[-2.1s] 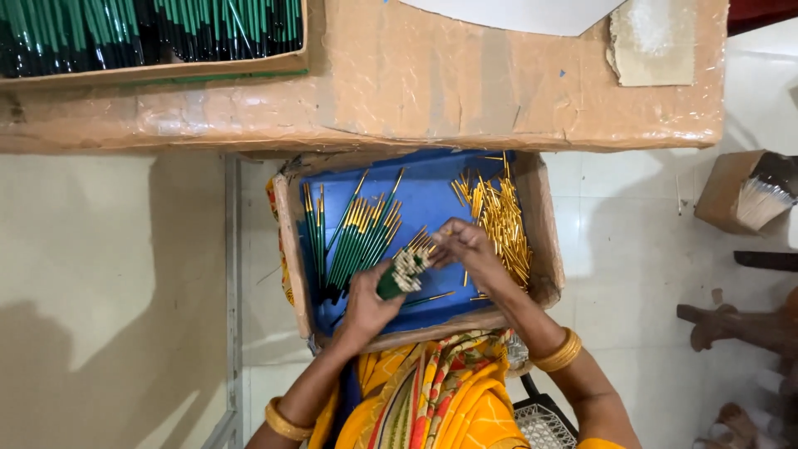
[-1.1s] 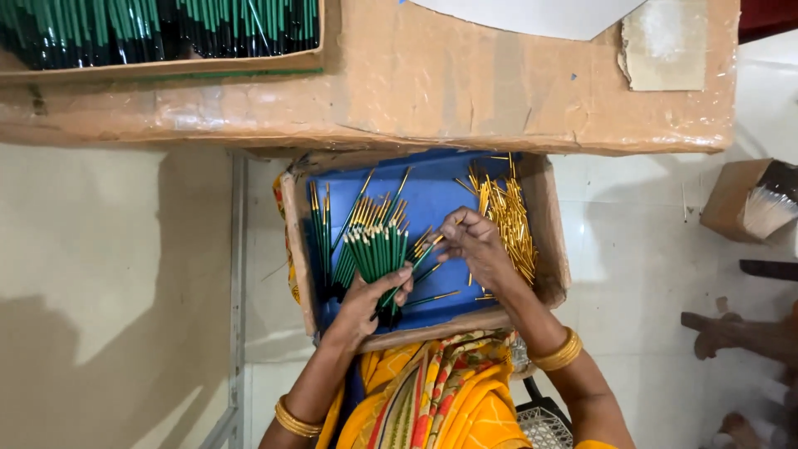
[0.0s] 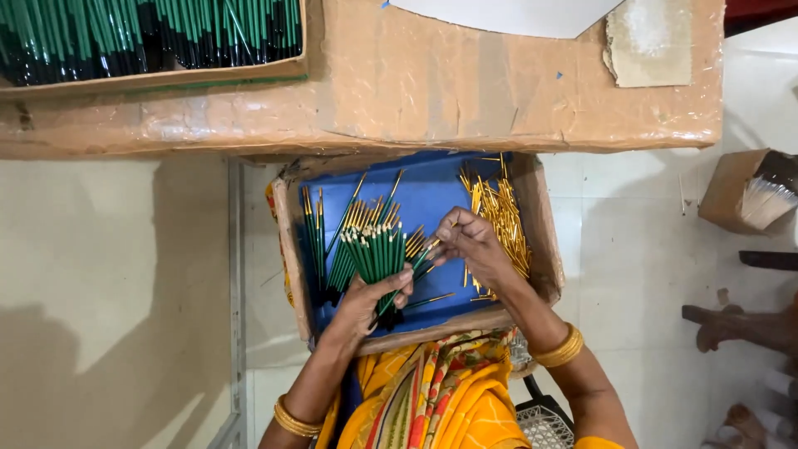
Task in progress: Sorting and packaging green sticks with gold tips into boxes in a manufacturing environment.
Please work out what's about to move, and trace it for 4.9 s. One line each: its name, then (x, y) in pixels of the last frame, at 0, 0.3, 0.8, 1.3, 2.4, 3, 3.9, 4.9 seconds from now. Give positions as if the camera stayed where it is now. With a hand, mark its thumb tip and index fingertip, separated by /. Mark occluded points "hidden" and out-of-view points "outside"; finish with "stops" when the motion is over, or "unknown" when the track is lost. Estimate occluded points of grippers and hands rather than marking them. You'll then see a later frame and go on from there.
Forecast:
bundle of green sticks: (377, 258) (402, 273) (359, 274) (380, 257) (365, 264) (372, 286) (374, 264) (365, 286)
left hand: (406, 274)/(408, 268) (407, 283)/(406, 267) (379, 287)/(375, 286) (406, 270)/(407, 266) (395, 278)/(398, 268) (386, 295)/(376, 280) (403, 280)/(408, 272) (383, 293)/(375, 289)
right hand: (444, 228)/(444, 233) (433, 235)/(434, 241) (465, 190)/(465, 182) (451, 218)/(448, 222) (442, 220)/(439, 220) (440, 223)/(441, 216) (449, 225)/(444, 232) (461, 179)/(465, 178)

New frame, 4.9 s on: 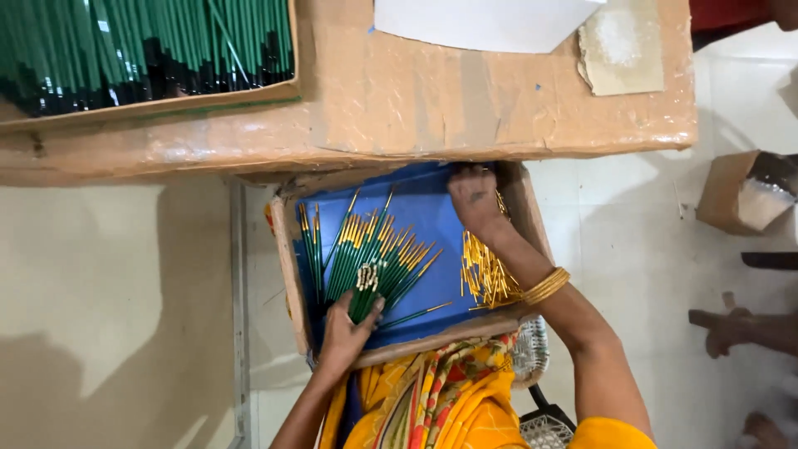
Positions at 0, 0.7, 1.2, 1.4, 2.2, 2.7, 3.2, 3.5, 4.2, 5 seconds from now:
bundle of green sticks: (364, 293) (373, 267) (374, 290) (363, 282) (360, 274) (360, 274) (369, 285) (351, 290) (376, 286) (359, 272)
left hand: (381, 299)/(374, 295) (403, 279)/(406, 275) (385, 298)/(375, 291) (379, 293)/(368, 281) (383, 285)/(363, 265) (387, 286)/(392, 279) (372, 298)/(367, 277) (369, 298)/(367, 297) (398, 296)/(396, 288) (390, 285)/(395, 273)
right hand: (454, 185)/(458, 184) (440, 231)/(439, 234) (433, 215)/(439, 205) (439, 209)/(439, 200) (424, 195)/(422, 184) (429, 233)/(429, 235) (426, 258)/(422, 251) (440, 282)/(424, 269) (430, 252)/(429, 255) (431, 233)/(429, 236)

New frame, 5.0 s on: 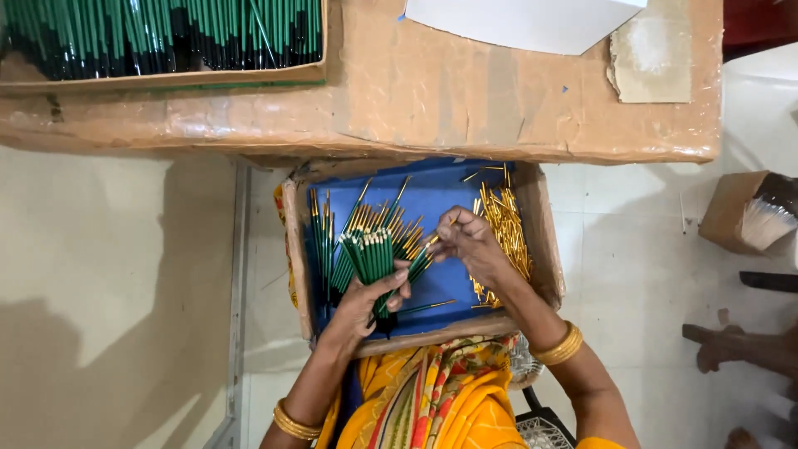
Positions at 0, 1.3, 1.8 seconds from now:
bundle of green sticks: (370, 261) (376, 267) (374, 279)
left hand: (400, 275)/(405, 264) (408, 280)/(411, 270) (388, 292)/(384, 281)
right hand: (443, 226)/(441, 229) (444, 232)/(444, 236) (489, 184)/(489, 173)

